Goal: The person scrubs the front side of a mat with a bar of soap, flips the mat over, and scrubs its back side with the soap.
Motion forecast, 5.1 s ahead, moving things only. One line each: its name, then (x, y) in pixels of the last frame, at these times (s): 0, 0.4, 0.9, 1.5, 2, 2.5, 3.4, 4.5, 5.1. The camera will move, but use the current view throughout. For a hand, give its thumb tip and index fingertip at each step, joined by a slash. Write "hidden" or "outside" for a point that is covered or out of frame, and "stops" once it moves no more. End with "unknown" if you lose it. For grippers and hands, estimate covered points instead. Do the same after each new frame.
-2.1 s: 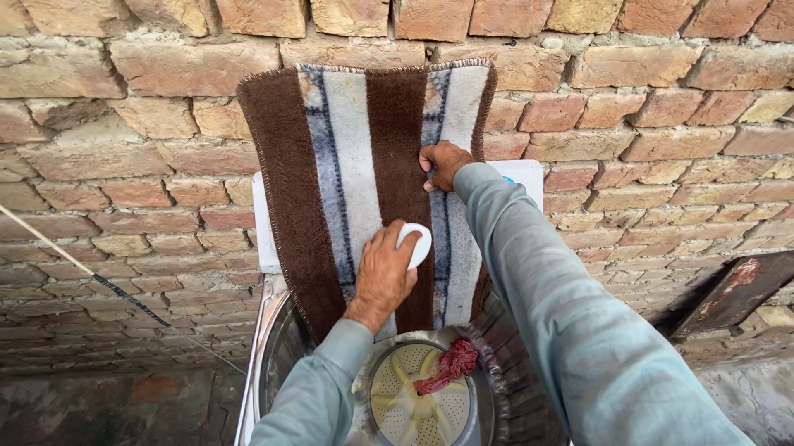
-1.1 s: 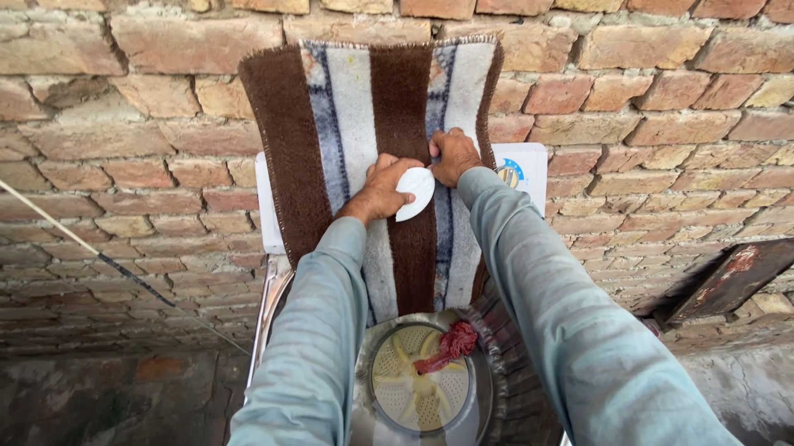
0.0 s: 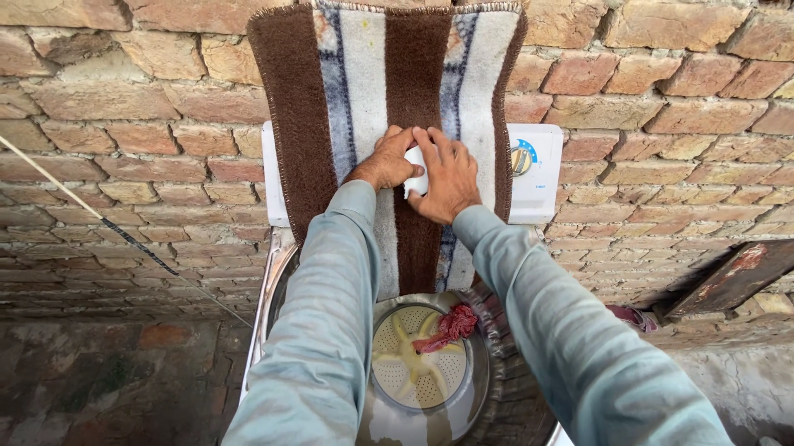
white oval scrub brush: (417, 172) (409, 183) (412, 220) (451, 141) (449, 173) (450, 196) (444, 243) (434, 300) (450, 131)
left hand: (424, 171)/(422, 138) (421, 174)/(424, 137) (410, 167)/(419, 147) (404, 174)/(419, 152) (411, 165)/(418, 140) (407, 161)/(417, 130) (404, 185)/(416, 134) (403, 178)/(416, 137) (386, 180)/(407, 150)
right hand: (413, 195)/(419, 130) (398, 198)/(411, 147) (426, 245)/(397, 197) (429, 160)/(440, 118) (434, 195)/(446, 141) (441, 219)/(456, 168) (444, 257)/(436, 229) (443, 313)/(426, 283) (454, 157)/(456, 98)

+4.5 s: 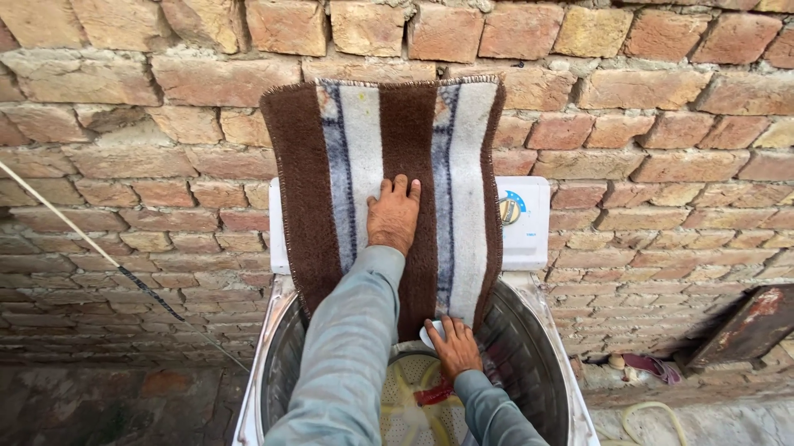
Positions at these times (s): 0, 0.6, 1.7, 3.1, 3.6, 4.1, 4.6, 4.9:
white oval scrub brush: (435, 333) (444, 175) (416, 306) (408, 290) (471, 203) (469, 241) (446, 265) (438, 201)
left hand: (402, 217)/(414, 181) (387, 219)/(406, 192) (374, 233)/(400, 196) (363, 227)/(373, 188) (368, 218)/(367, 194) (370, 217)/(369, 192) (370, 219)/(371, 194) (371, 220)/(370, 199)
right hand: (445, 347)/(427, 316) (449, 198)/(448, 147) (430, 323)/(405, 294) (423, 304)/(399, 273) (480, 227)/(469, 182) (471, 266)/(469, 220) (457, 282)/(442, 246) (437, 226)/(437, 178)

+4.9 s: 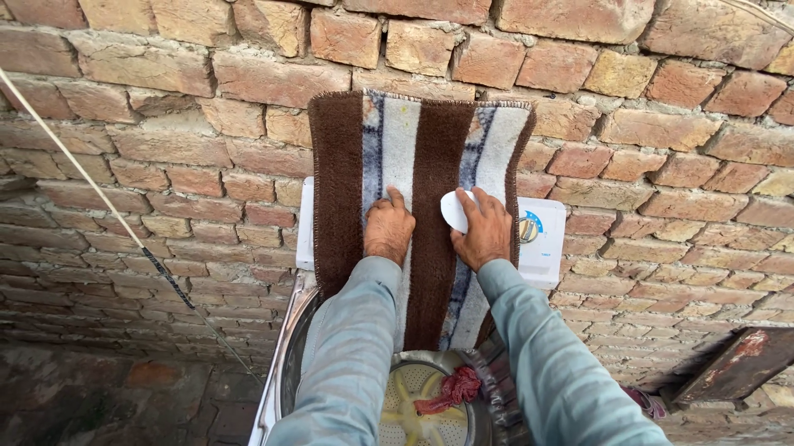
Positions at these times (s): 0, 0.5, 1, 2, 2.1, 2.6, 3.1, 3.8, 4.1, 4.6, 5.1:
white oval scrub brush: (458, 211) (445, 245) (434, 283) (445, 253) (443, 259) (437, 274) (431, 222) (428, 280) (436, 273) (461, 228) (454, 285)
right hand: (455, 234)/(460, 189) (449, 269)/(446, 227) (439, 306)/(436, 263) (446, 278)/(448, 234) (444, 285)/(446, 241) (439, 298)/(438, 254) (437, 243)/(430, 203) (437, 302)/(425, 264) (443, 291)/(435, 255) (463, 249)/(463, 210) (461, 306)/(455, 268)

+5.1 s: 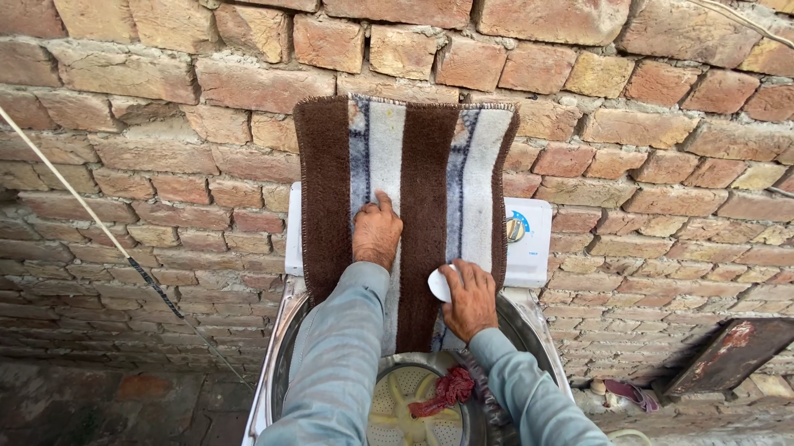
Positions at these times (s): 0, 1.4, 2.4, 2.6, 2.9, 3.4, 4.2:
white oval scrub brush: (444, 284) (469, 277) (455, 313) (447, 310) (442, 315) (440, 312) (416, 325)
right hand: (452, 304)/(445, 267) (473, 294)/(470, 265) (460, 328)/(454, 301) (450, 330)/(445, 303) (447, 330)/(441, 304) (445, 329)/(441, 300) (420, 352)/(412, 325)

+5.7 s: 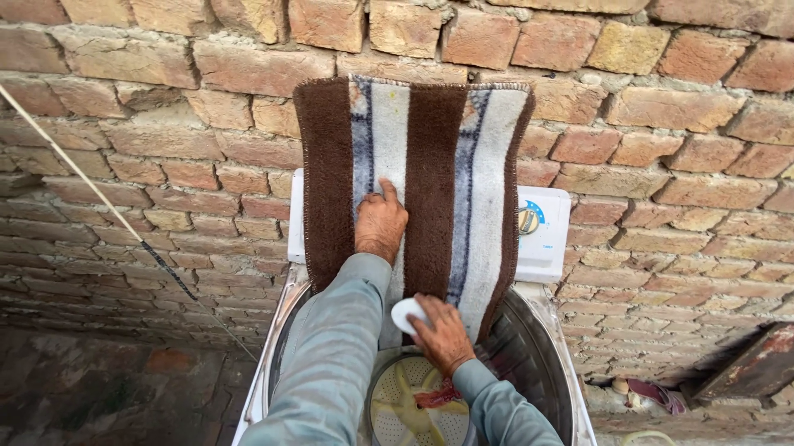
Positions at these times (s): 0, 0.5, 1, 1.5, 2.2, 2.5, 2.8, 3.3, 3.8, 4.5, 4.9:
white oval scrub brush: (411, 316) (409, 308) (413, 302) (426, 295) (451, 285) (409, 324) (495, 277) (431, 297) (448, 291) (442, 222) (412, 295)
right hand: (414, 339)/(409, 320) (412, 333)/(408, 312) (411, 326)/(411, 305) (423, 318)/(425, 297) (448, 305)/(453, 282) (421, 334)/(410, 319) (477, 287)/(501, 263) (426, 320)/(433, 288) (438, 310)/(451, 280) (433, 243)/(445, 210) (407, 314)/(416, 270)

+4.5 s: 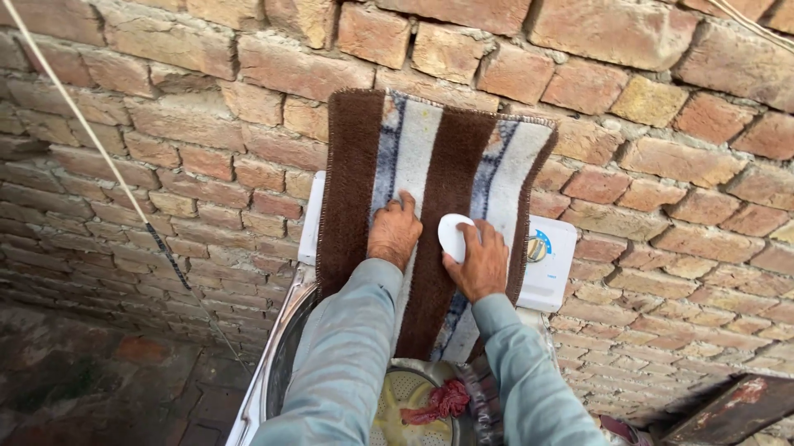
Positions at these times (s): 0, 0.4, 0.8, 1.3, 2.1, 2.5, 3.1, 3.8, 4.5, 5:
white oval scrub brush: (457, 237) (422, 305) (438, 229) (429, 238) (423, 228) (434, 238) (402, 290) (420, 217) (406, 285) (386, 209)
left hand: (400, 229)/(402, 212) (402, 229)/(399, 212) (403, 230)/(406, 207) (398, 242)/(411, 202) (447, 283)/(439, 216) (452, 262)/(443, 219) (407, 314)/(406, 269) (433, 236)/(419, 200) (417, 307)/(407, 268) (402, 228)/(384, 190)
right hand: (445, 256)/(461, 225) (415, 322)/(428, 281) (422, 229)/(442, 210) (418, 246)/(441, 221) (421, 239)/(439, 215) (448, 259)/(446, 222) (447, 234)/(450, 220) (444, 263)/(452, 205) stops

